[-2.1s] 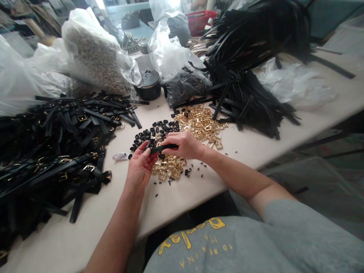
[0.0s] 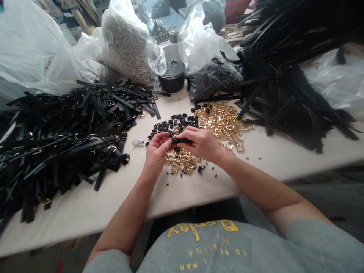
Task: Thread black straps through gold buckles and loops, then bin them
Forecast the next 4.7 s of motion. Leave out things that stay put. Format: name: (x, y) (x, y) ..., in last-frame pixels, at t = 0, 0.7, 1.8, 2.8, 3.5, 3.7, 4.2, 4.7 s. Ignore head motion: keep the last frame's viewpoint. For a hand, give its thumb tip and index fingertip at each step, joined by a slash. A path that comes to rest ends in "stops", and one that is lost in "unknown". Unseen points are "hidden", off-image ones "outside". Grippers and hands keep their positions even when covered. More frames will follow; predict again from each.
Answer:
black strap: (181, 141) (192, 127) (178, 137) (184, 143) (181, 142) (186, 129) (191, 125) (193, 126)
gold buckle: (173, 136) hidden (181, 134) (180, 138) (177, 136) hidden hidden hidden
small black keeper loop: hidden (149, 141) (173, 138) hidden hidden hidden hidden hidden
left hand: (173, 140)/(168, 135) (148, 144)/(148, 144) (173, 136)/(169, 139) (183, 144)/(177, 140) (175, 141)/(168, 139) (166, 140)/(161, 137) (185, 165)/(185, 160) (188, 169)/(190, 169)
right hand: (177, 143)/(177, 139) (194, 126)/(196, 129) (183, 137)/(184, 140) (176, 150)/(172, 134) (185, 142)/(181, 140) (191, 131)/(189, 130) (193, 127)/(193, 126) (193, 127)/(193, 127)

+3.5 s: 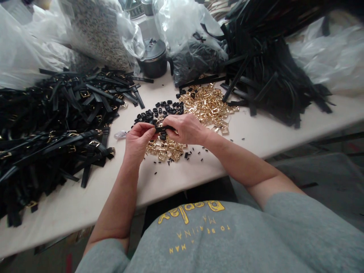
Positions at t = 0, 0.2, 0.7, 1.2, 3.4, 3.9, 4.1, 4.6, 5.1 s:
black strap: (164, 129) (169, 115) (175, 111) (177, 112) hidden hidden hidden (165, 133) (159, 137)
gold buckle: (160, 124) hidden hidden hidden hidden hidden hidden hidden (164, 133)
gold metal ring: hidden hidden hidden (174, 154) hidden hidden hidden hidden (151, 139)
left hand: (156, 129)/(151, 127) (148, 129)/(144, 126) (172, 152)/(171, 147) (176, 156)/(177, 156) unknown
right hand: (169, 129)/(165, 127) (174, 117)/(172, 116) (177, 113)/(177, 112) (177, 113)/(177, 113) unknown

